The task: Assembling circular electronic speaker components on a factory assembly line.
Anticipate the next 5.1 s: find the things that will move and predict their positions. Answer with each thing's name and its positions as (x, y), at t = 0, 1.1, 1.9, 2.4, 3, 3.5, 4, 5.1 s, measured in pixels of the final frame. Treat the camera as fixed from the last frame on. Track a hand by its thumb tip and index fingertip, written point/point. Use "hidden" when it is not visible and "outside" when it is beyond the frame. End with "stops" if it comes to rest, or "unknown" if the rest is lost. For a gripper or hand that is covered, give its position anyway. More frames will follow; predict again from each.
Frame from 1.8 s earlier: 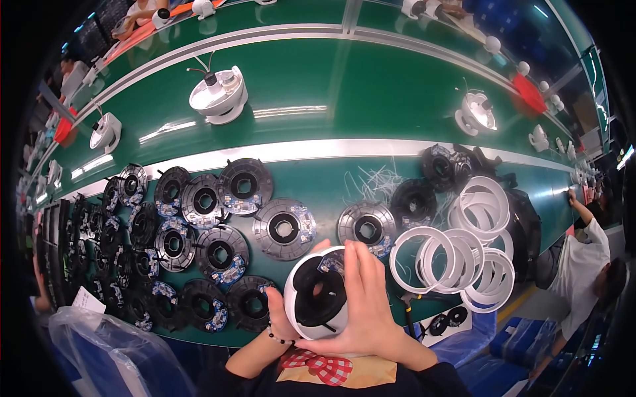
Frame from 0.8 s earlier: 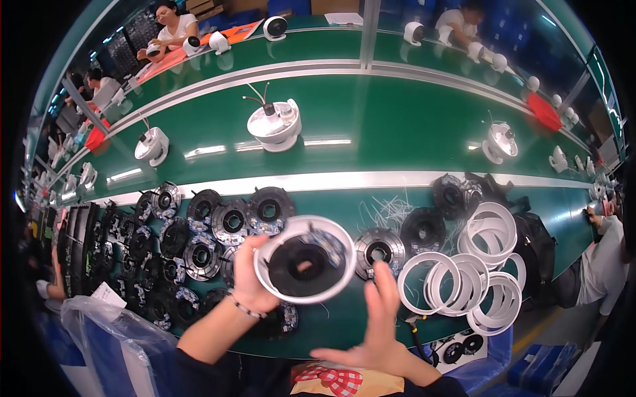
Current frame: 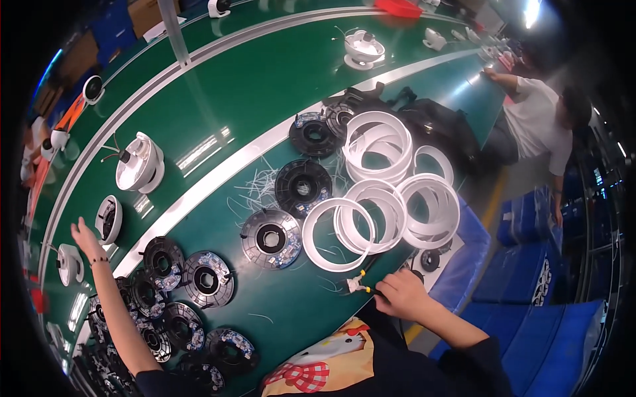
yellow and black cutting pliers: (366, 286) (214, 258) (163, 118) (185, 97) (379, 297) (326, 320) (103, 181) (106, 186)
left hand: (85, 219)/(86, 217) (171, 244)/(196, 231) (148, 137)/(146, 138) (152, 121)/(151, 124) (233, 293)/(221, 273) (94, 234)/(97, 228) (91, 220)/(93, 216) (97, 208)/(97, 208)
right hand: (380, 298)/(382, 290) (244, 235)/(171, 206) (179, 101)/(155, 110) (199, 85)/(178, 88) (384, 312)/(382, 301) (331, 332)/(314, 311) (112, 175)/(86, 177) (112, 180)/(99, 180)

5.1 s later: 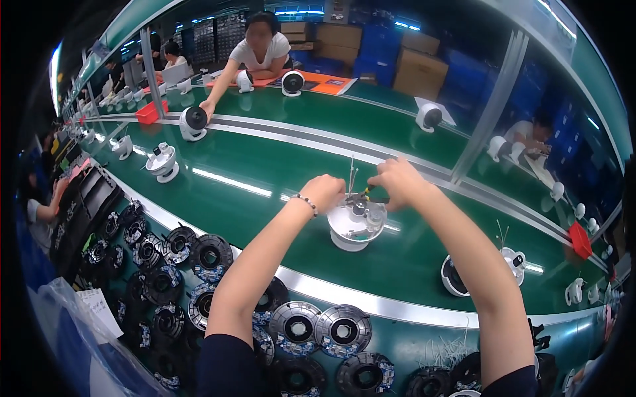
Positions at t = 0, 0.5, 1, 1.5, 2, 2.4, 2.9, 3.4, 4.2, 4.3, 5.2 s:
yellow and black cutting pliers: (368, 194) (374, 200) (536, 313) outside outside stops
black disc with circuit board: (429, 385) (429, 385) (429, 385) (429, 385) (419, 381) (417, 376) outside outside outside outside outside
left hand: (341, 195)/(340, 194) (351, 201)/(350, 201) (409, 320)/(407, 315) (362, 347)/(374, 329) (411, 358)/(411, 338) (403, 361)/(403, 352) (327, 393)/(335, 365) outside outside/(312, 386) outside/(329, 375) outside/(348, 374)
right hand: (390, 205)/(374, 186) (396, 209)/(382, 193) (543, 338)/(551, 299) outside outside outside outside outside outside/(393, 390) outside/(397, 387) outside/(401, 389)

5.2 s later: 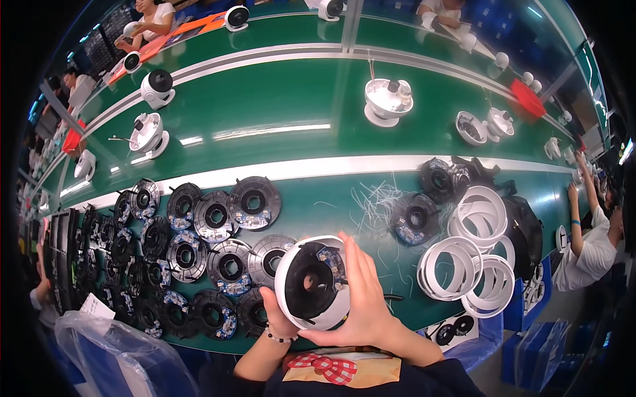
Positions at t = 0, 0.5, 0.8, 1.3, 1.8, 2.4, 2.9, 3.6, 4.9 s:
yellow and black cutting pliers: (394, 298) (394, 298) (394, 298) (394, 298) (394, 298) (394, 298) (394, 298) (346, 310) (241, 122)
white plastic housing ring: (316, 283) (317, 281) (318, 284) (322, 285) (333, 273) (358, 268) (355, 178) (343, 115) (348, 114)
black disc with circuit board: (313, 282) (314, 280) (317, 281) (322, 282) (332, 268) (355, 264) (352, 177) (342, 116) (347, 115)
left hand: (253, 286)/(304, 244) (276, 304)/(309, 242) (301, 321)/(302, 236) (318, 302)/(316, 254) (306, 301)/(318, 249) (326, 275)/(327, 259) (329, 164)/(335, 188) (330, 125)/(309, 124) (210, 118)/(207, 120)
right hand: (308, 326)/(354, 236) (313, 327)/(349, 232) (312, 327)/(351, 238) (311, 321)/(361, 243) (310, 312)/(375, 235) (395, 275)/(378, 250) (364, 304)/(394, 254) (358, 341)/(365, 293) (254, 141)/(248, 114)

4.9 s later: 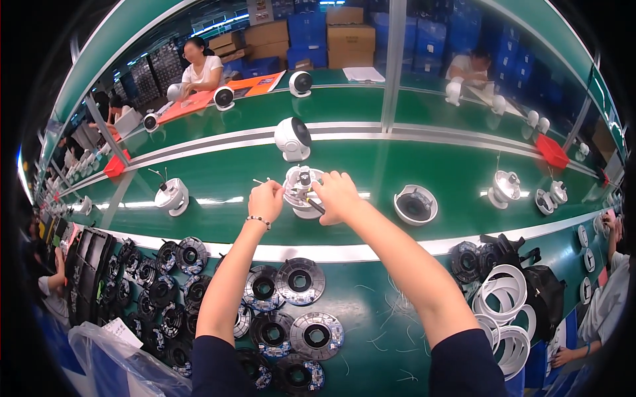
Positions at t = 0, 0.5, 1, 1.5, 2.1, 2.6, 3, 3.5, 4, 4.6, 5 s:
yellow and black cutting pliers: (311, 198) (313, 198) (368, 149) (329, 369) (303, 362) stops
white plastic housing ring: (485, 333) (485, 333) (485, 333) (485, 333) (422, 347) (381, 319) (289, 310) (303, 338) (338, 334) (263, 338) (258, 338)
black disc with circuit board: (475, 288) (475, 288) (475, 288) (475, 288) (390, 301) (300, 304) (246, 306) (257, 330) (242, 324) (236, 329) (231, 325)
left hand: (282, 188)/(278, 190) (281, 189)/(278, 191) (350, 245)/(357, 233) (312, 259)/(320, 251) (388, 289)/(394, 270) (290, 321)/(294, 284) (242, 327)/(236, 293) (244, 346)/(254, 314) (235, 341)/(226, 303) (207, 319)/(243, 311) (192, 317)/(245, 304)
right hand: (327, 218)/(322, 191) (326, 216)/(322, 195) (378, 196)/(390, 145) (334, 395)/(344, 368) (434, 368)/(450, 367) (377, 347)/(377, 360) (265, 345)/(285, 336) (253, 376)/(257, 288) (263, 382)/(282, 290) (223, 361)/(248, 296) (211, 359)/(254, 306)

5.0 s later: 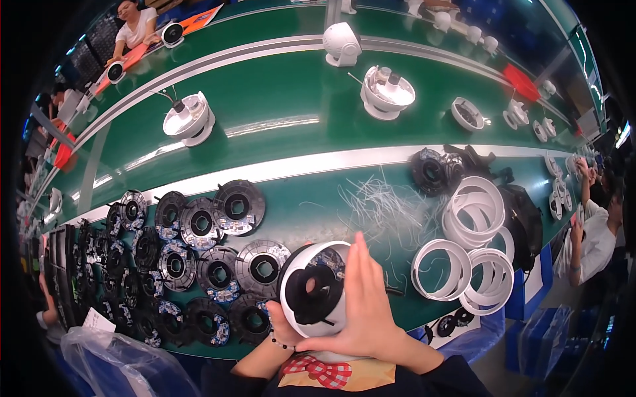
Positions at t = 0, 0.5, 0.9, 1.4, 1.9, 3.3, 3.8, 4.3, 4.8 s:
yellow and black cutting pliers: (395, 291) (395, 291) (395, 291) (395, 291) (395, 291) (395, 291) (378, 303) (306, 99) (305, 93)
white plastic housing ring: (319, 290) (340, 295) (323, 294) (313, 294) (311, 286) (202, 141) (225, 125) stops
black disc with circuit board: (312, 285) (308, 289) (311, 290) (310, 289) (309, 285) (201, 141) (223, 123) stops
left hand: (264, 301)/(306, 250) (254, 296)/(317, 262) (261, 288)/(317, 265) (244, 282)/(315, 263) (283, 306)/(317, 264) (185, 135)/(197, 133) (223, 91)/(221, 74) (262, 96)/(261, 97) (275, 87)/(276, 88)
right hand: (302, 345)/(357, 244) (327, 348)/(363, 244) (305, 340)/(345, 250) (285, 331)/(334, 249) (282, 324)/(322, 240) (339, 352)/(362, 300) (392, 329)/(401, 296) (333, 115)/(328, 86) (318, 112)/(322, 95)

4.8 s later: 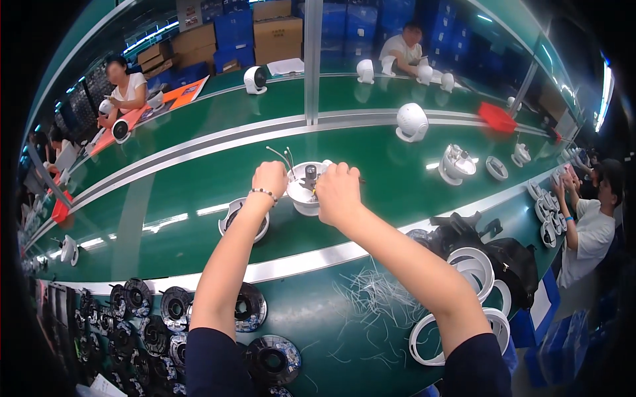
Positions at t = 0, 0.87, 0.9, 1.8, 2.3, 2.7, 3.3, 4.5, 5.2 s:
yellow and black cutting pliers: (316, 185) (329, 179) (331, 179) (384, 384) (368, 388) stops
white plastic housing ring: (436, 339) (436, 339) (436, 339) (436, 339) (451, 334) (444, 331) (337, 363) (320, 364) (342, 353)
black disc with circuit board: (272, 360) (272, 360) (272, 360) (272, 360) (272, 360) (269, 357) (242, 382) (273, 368) (262, 368)
left hand: (283, 175)/(284, 175) (312, 168)/(311, 168) (314, 168)/(312, 168) (369, 273)/(372, 255) (282, 335)/(288, 314) (267, 353)/(271, 337) (240, 396)/(205, 357) outside/(257, 360) (250, 384)/(237, 349)
right hand: (332, 205)/(334, 187) (336, 196)/(344, 186) (336, 196)/(346, 187) outside/(389, 371) (445, 364)/(449, 351) (430, 363)/(438, 362) (318, 394)/(311, 369) outside/(333, 308) outside/(340, 308)

